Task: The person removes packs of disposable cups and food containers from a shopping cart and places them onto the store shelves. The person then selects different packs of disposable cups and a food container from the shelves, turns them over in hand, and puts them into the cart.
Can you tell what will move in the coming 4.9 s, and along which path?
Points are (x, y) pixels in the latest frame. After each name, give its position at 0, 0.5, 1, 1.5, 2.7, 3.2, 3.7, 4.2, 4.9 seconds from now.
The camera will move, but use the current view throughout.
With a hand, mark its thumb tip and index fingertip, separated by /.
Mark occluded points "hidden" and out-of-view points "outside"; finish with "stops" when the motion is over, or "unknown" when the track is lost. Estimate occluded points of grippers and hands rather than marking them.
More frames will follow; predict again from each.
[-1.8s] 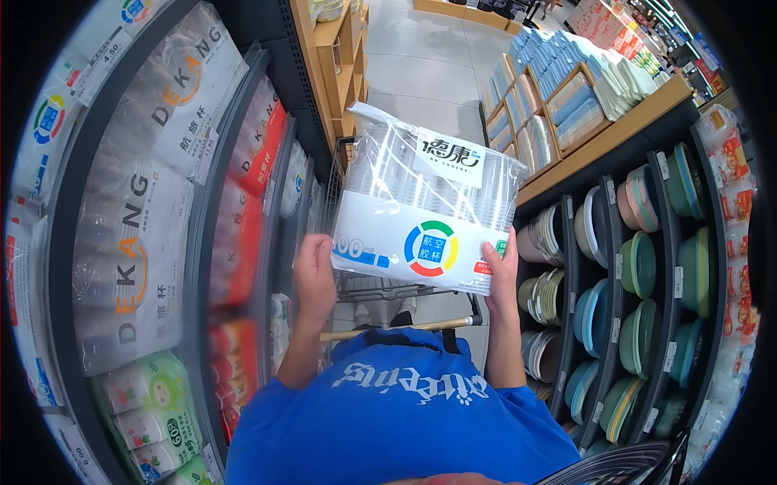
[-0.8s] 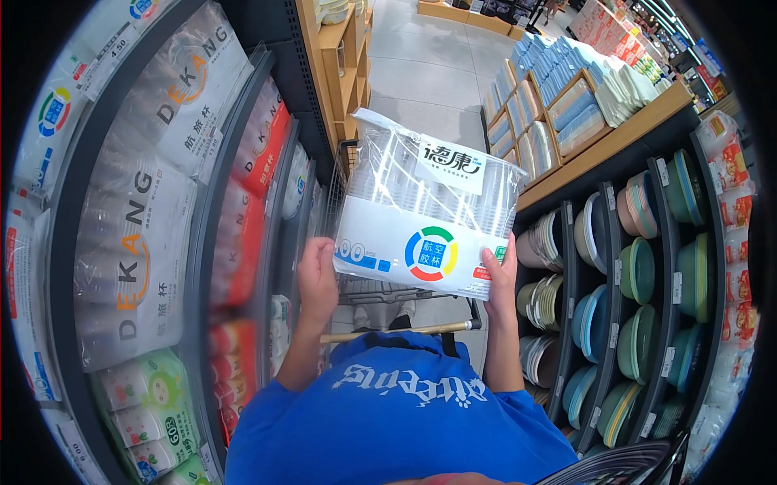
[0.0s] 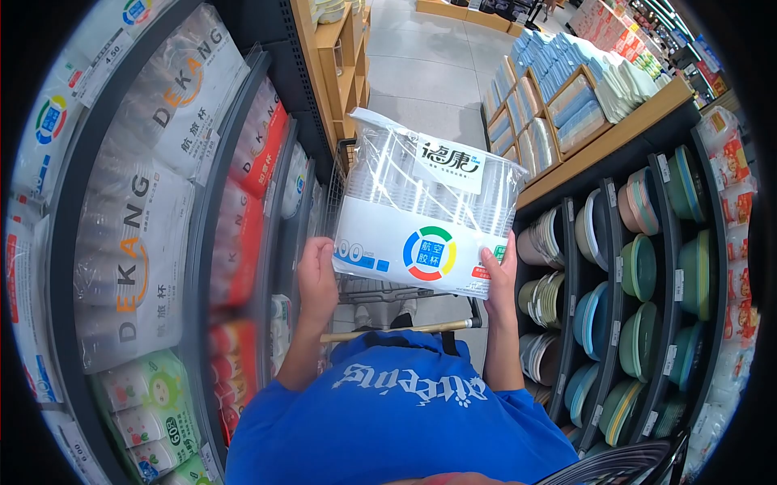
clear pack of plastic cups with multicolor ring logo: (427, 206) (428, 207) (428, 207) (431, 207) (406, 249) (419, 226) (408, 225) (388, 223) (383, 239)
right hand: (483, 248)/(494, 222) (481, 249)/(495, 221) (481, 250)/(495, 221) (482, 253)/(499, 222) (473, 268)/(478, 234) (466, 263)/(475, 236) (456, 265)/(467, 234) (436, 256)/(451, 228) (419, 240)/(434, 224)

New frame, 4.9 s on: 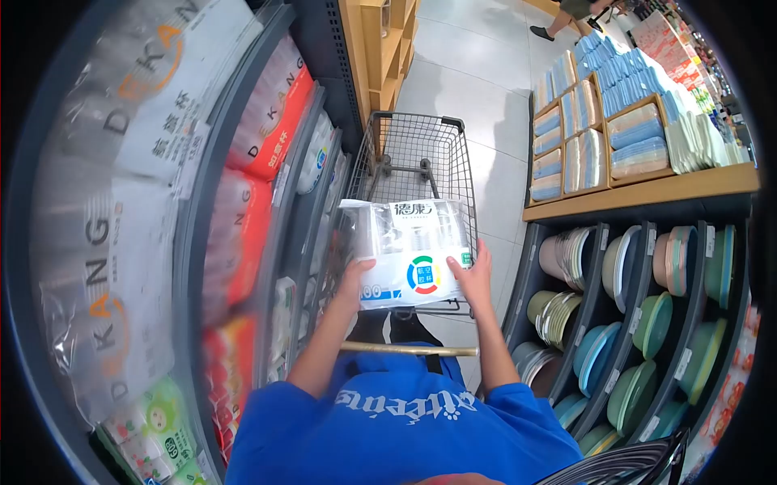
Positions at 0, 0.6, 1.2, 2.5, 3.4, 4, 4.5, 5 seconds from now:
clear pack of plastic cups with multicolor ring logo: (408, 252) (414, 181) (394, 194) stops
wire shopping cart: (415, 194) (413, 205) (416, 205) (391, 370) (389, 431) (353, 462) (334, 471) (335, 467)
left hand: (372, 261)/(382, 255) (350, 327)/(349, 319) (355, 332)/(355, 336) (347, 421)/(329, 411) (366, 472)/(349, 463) outside/(323, 475) outside outside
right hand: (449, 261)/(468, 245) (422, 186)/(434, 182) (432, 240)/(428, 238) (407, 411)/(412, 410) (417, 454)/(421, 454) (385, 477)/(389, 477) outside outside

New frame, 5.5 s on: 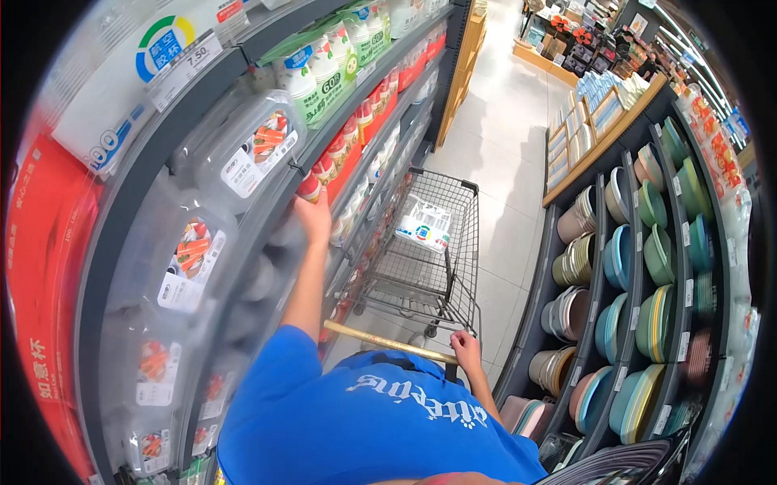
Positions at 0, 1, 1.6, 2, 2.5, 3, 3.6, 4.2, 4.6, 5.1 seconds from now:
red DEKANG pack of paper cups: (328, 167) (362, 159) (435, 255) (442, 280) (481, 260) (476, 260) (478, 263) (467, 262) (461, 270) (471, 261)
wire shopping cart: (419, 257) (422, 256) (441, 333) stops
left hand: (323, 184)/(298, 179) (349, 191)/(330, 175) (390, 219)/(378, 189) (406, 233)/(402, 203) (416, 293)/(415, 245) (414, 302)/(411, 246) (413, 307)/(411, 250) (406, 275)/(410, 256) (402, 268)/(409, 258) (459, 323)/(451, 275)
right hand: (453, 336)/(453, 339) (450, 339)/(451, 338) (525, 313)/(521, 276) (502, 324)/(506, 293) (536, 320)/(535, 291) (534, 321)/(534, 290) (535, 325)/(534, 295) (532, 311)/(524, 296) (526, 312)/(515, 302) (464, 318)/(508, 289)

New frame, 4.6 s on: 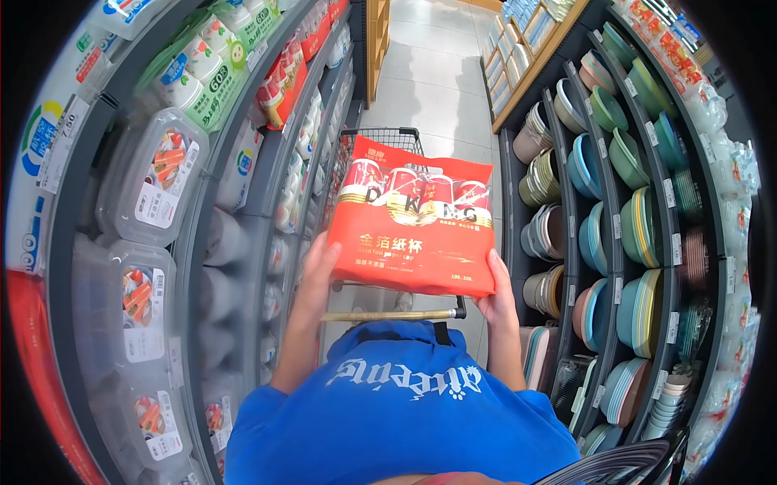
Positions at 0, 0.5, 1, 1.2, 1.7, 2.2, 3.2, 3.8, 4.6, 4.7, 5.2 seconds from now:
red DEKANG pack of paper cups: (413, 222) (419, 210) (383, 217) (387, 225) (406, 221) (411, 215) (375, 319) (388, 198) (383, 78) stops
wire shopping cart: (391, 301) (391, 301) (391, 301) (391, 301) (391, 301) (391, 301) (391, 301) (372, 179) (351, 133) (354, 128) (393, 81)
left hand: (335, 244)/(344, 229) (414, 285)/(393, 235) (332, 272)/(344, 234) (303, 275)/(327, 230) (319, 243)/(329, 216) (340, 261)/(329, 212) (370, 253)/(375, 248) (335, 277)/(331, 269) (326, 243)/(322, 245) (331, 231)/(325, 233) (365, 176)/(354, 181)
right hand: (491, 252)/(477, 243) (419, 279)/(459, 234) (431, 270)/(443, 233) (474, 248)/(482, 214) (482, 247)/(472, 224) (488, 250)/(478, 222) (413, 277)/(394, 267) (399, 196)/(404, 195) (403, 246)/(411, 227) (417, 258)/(423, 239) (457, 194)/(458, 192)

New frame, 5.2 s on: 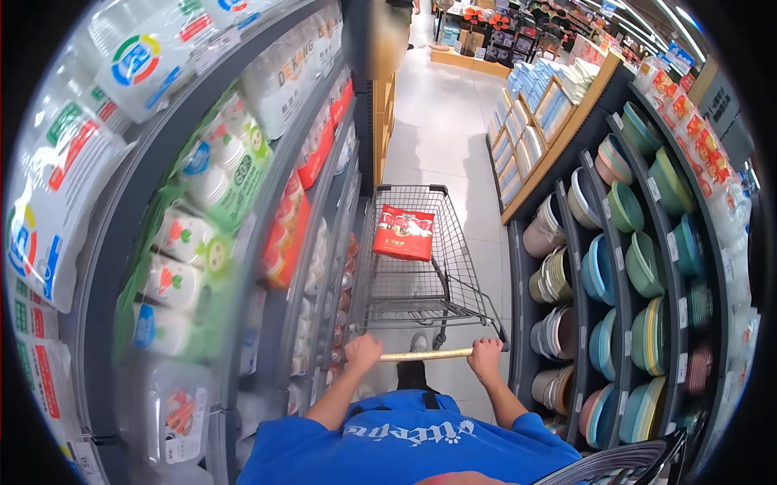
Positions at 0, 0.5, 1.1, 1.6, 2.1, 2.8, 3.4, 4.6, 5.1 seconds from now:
white DEKANG pack of airline travel cups: (282, 80) (282, 80) (282, 80) (282, 80) (282, 80) (282, 80) (282, 80) (282, 73) (347, 77)
wire shopping cart: (415, 267) (448, 204) (436, 177) (418, 158) (407, 160) (391, 183) (388, 175) (408, 170) (411, 174)
left hand: (380, 343)/(368, 344) (378, 286)/(373, 288) (362, 255)/(359, 259) (360, 237)/(357, 243) (361, 234)/(359, 237) (310, 245)/(298, 242) (336, 145)/(299, 129) (297, 80)/(256, 80) (339, 86)/(330, 70)
right hand: (474, 353)/(475, 350) (473, 296)/(475, 295) (460, 275)/(462, 276) (459, 262)/(460, 262) (457, 259)/(458, 258) (458, 263)/(457, 263) (460, 262)/(457, 262) (456, 262)/(457, 263) (463, 261)/(462, 262)

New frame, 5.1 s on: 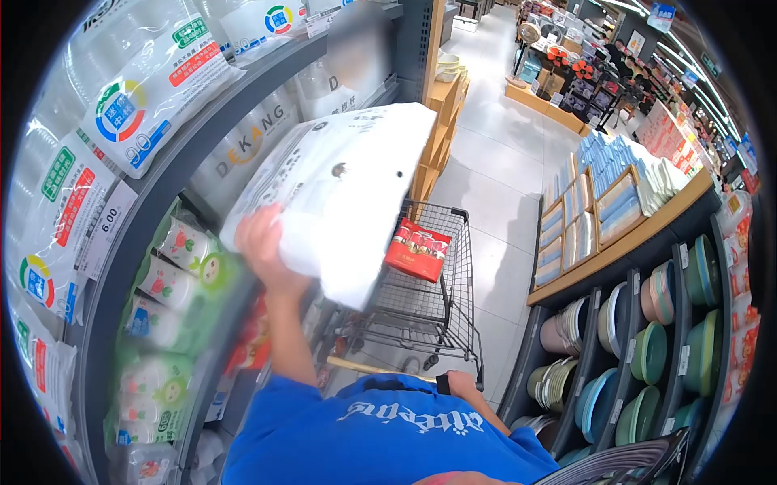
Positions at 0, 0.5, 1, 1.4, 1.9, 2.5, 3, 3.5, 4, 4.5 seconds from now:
white DEKANG pack of airline travel cups: (334, 194) (449, 281) (467, 265) (458, 263) (450, 275) (444, 276) (432, 273) (445, 279) (456, 274) (422, 284)
wire shopping cart: (419, 291) (426, 344) (426, 344) (426, 344) (426, 344) (426, 344) (426, 344) (426, 344) (426, 344) (418, 274)
left hand: (306, 231)/(279, 224) (390, 268)/(386, 247) (385, 275)/(395, 263) (369, 271)/(388, 271) (371, 271)/(387, 277) (428, 309)/(423, 289) (357, 300)/(389, 275) (361, 290)/(392, 276) (380, 279)/(387, 274) (362, 351)/(358, 351)
right hand: (448, 384)/(448, 383) (538, 314)/(518, 291) (521, 314)/(521, 287) (516, 312)/(511, 291) (511, 311)/(495, 300) (405, 354)/(435, 309) (505, 317)/(511, 294) (513, 324)/(506, 303) (508, 309)/(503, 296) (432, 289)/(433, 288)

